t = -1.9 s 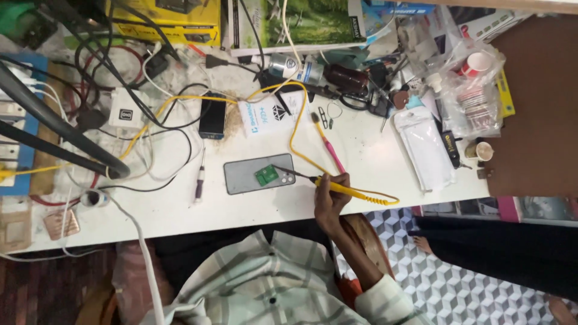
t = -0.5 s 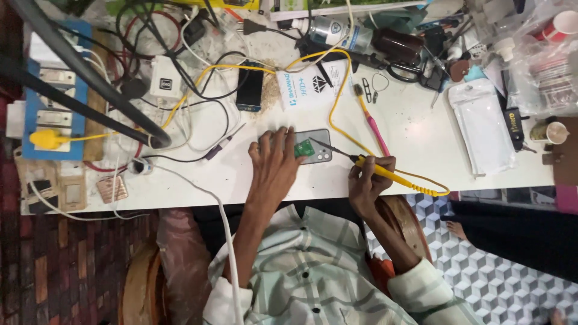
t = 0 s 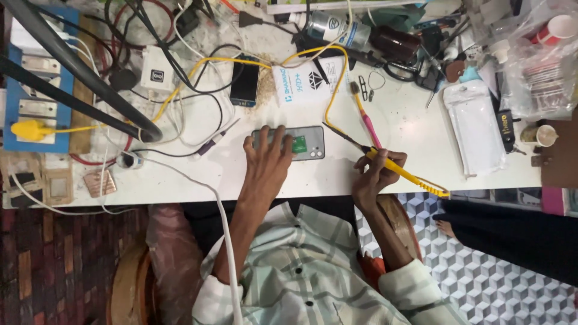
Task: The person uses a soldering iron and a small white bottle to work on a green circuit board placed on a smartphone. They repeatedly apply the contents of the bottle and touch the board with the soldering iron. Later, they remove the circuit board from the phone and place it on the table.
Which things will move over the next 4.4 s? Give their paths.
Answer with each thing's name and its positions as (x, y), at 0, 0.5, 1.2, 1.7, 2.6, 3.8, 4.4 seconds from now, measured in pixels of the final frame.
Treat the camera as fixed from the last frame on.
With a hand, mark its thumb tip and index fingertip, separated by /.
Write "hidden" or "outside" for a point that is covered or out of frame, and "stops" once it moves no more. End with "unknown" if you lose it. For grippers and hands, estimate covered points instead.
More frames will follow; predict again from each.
yellow soldering iron: (381, 158) (381, 161) (382, 157) (378, 164) (373, 162) (370, 162) (368, 165)
small purple screwdriver with white cap: (216, 138) (228, 137) (230, 151) (259, 149) (267, 143) (268, 148) (266, 148)
left hand: (292, 153)/(289, 135) (239, 154)/(231, 140) (228, 158)/(218, 147) (242, 144)/(243, 136) (256, 138)/(260, 137) (264, 146)/(267, 144) (263, 146)/(267, 144)
right hand: (384, 151)/(382, 155) (382, 153)/(382, 158) (383, 147)/(383, 151) (379, 155)/(377, 158) (374, 153)/(369, 157) (371, 151)/(366, 158) (367, 153)/(366, 160)

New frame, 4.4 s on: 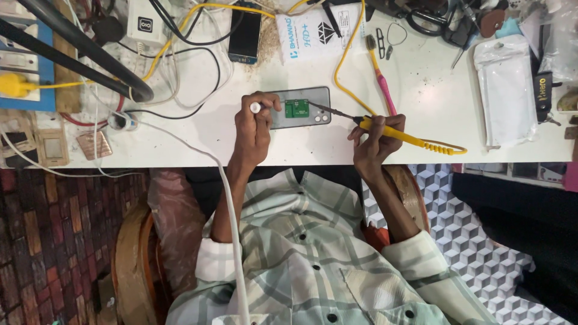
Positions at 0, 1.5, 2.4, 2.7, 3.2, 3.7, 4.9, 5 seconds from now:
yellow soldering iron: (381, 129) (377, 107) (371, 124) (365, 139) (344, 157) (366, 143) (373, 133) (369, 137)
small purple screwdriver with white cap: (266, 106) (272, 118) (270, 115) (276, 118) (265, 113) (264, 112) (257, 110) (256, 110)
left hand: (264, 106)/(269, 104) (268, 121)/(275, 112) (269, 121)/(273, 113) (273, 122)/(277, 115) (263, 116)/(266, 111) (263, 114)/(267, 109) (259, 110)/(260, 109) (259, 109)/(260, 108)
right hand: (381, 116)/(379, 124) (345, 94)/(351, 103) (346, 112)/(345, 96) (348, 121)/(347, 112) (333, 142)/(337, 142) (358, 130)/(357, 125) (366, 117)/(368, 130) (361, 119)/(363, 133)

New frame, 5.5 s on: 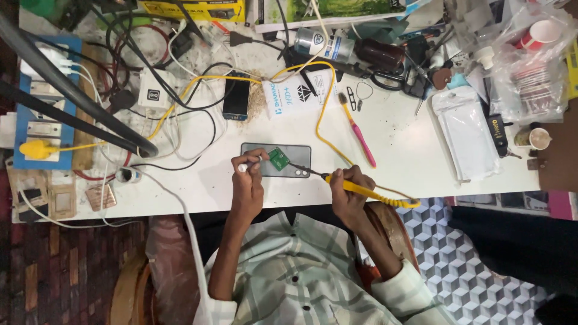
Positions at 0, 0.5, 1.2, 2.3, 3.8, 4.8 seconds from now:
yellow soldering iron: (347, 184) (352, 179) (345, 187) (371, 176) (373, 174) (378, 166)
small purple screwdriver with white cap: (254, 162) (250, 172) (250, 162) (255, 149) (269, 153) (254, 167)
green circuit board: (278, 159) (278, 159) (276, 158) (285, 162) (297, 161) (288, 161)
left hand: (255, 162)/(254, 161) (247, 170)/(250, 167) (247, 164)/(250, 162) (299, 170)/(270, 157) (292, 171)/(289, 154) (251, 184)/(268, 169)
right hand: (337, 171)/(341, 180) (343, 163)/(347, 176) (339, 171)/(342, 182) (376, 168)/(371, 168) (378, 168)/(376, 166) (383, 168)/(381, 160)

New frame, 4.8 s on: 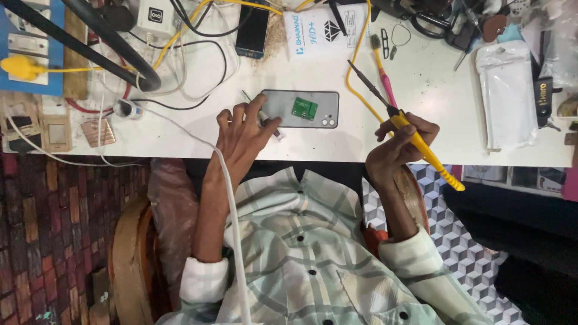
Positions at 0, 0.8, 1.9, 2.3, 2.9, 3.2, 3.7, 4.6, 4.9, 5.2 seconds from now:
yellow soldering iron: (405, 126) (390, 139) (388, 130) (388, 135) (389, 136) (389, 139) (382, 143) (380, 144) (374, 146) (348, 152)
small purple screwdriver with white cap: (262, 116) (258, 105) (264, 106) (263, 107) (262, 107) (263, 108) (264, 108) (267, 110) (271, 121) (263, 124)
green circuit board: (304, 109) (304, 109) (304, 109) (304, 109) (304, 109) (304, 109) (304, 109) (304, 109) (295, 119) (289, 109)
grey smartphone: (299, 108) (299, 108) (299, 108) (299, 108) (299, 108) (299, 108) (299, 108) (299, 108) (294, 118) (286, 108)
left hand: (258, 135)/(278, 120) (248, 105)/(250, 96) (257, 106)/(261, 99) (256, 106)/(261, 101) (257, 108)/(262, 102) (257, 108)/(263, 103) (257, 109)/(262, 104) (262, 109)/(265, 104) (266, 119)/(269, 113) (264, 126)/(267, 117)
right hand: (411, 129)/(409, 119) (396, 134)/(387, 133) (396, 118)/(386, 127) (398, 122)/(389, 131) (397, 122)/(389, 131) (397, 126)/(390, 135) (388, 130)/(380, 138) (382, 132)/(376, 140) (372, 129)/(371, 138) (337, 137)/(338, 135)

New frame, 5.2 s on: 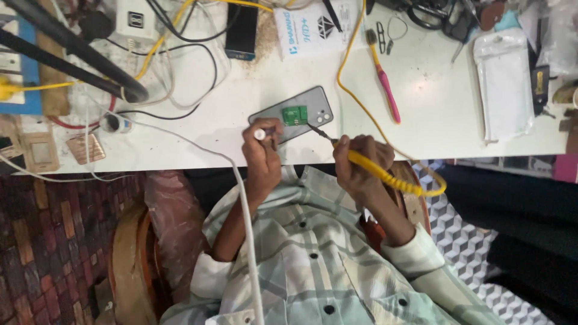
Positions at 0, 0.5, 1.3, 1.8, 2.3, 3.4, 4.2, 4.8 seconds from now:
yellow soldering iron: (356, 158) (361, 151) (368, 142) (402, 129) (398, 131) (392, 135) (389, 134) (379, 134)
small purple screwdriver with white cap: (269, 133) (288, 125) (280, 132) (276, 129) (283, 135) (282, 134) (284, 136) (286, 138)
left hand: (270, 134)/(273, 126) (281, 128)/(292, 118) (277, 131)/(284, 121) (272, 131)/(278, 123) (281, 138)/(285, 128) (277, 133)/(288, 124) (279, 135)/(291, 126) (282, 139)/(291, 130)
right hand: (343, 143)/(345, 141) (342, 137)/(340, 129) (350, 126)/(354, 135) (417, 121)/(406, 125) (405, 120)/(397, 123) (399, 122)/(395, 128) (397, 123)/(392, 129) (365, 117)/(368, 129)

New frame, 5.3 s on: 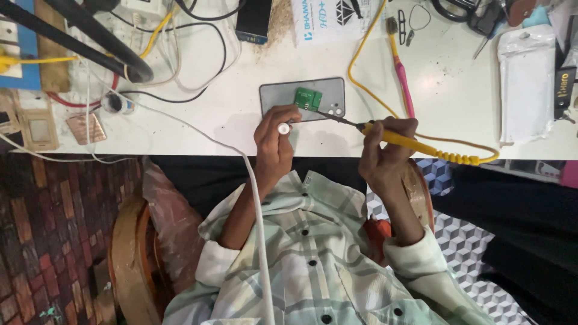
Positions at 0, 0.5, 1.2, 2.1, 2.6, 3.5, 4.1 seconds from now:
yellow soldering iron: (387, 135) (395, 132) (386, 145) (405, 141) (398, 122) (393, 121) (392, 120)
right hand: (377, 121)/(384, 122) (388, 119)/(392, 123) (374, 126)/(382, 132) (416, 127)/(412, 133) (408, 111)/(402, 114) (399, 110)/(396, 115) (396, 110)/(393, 114)

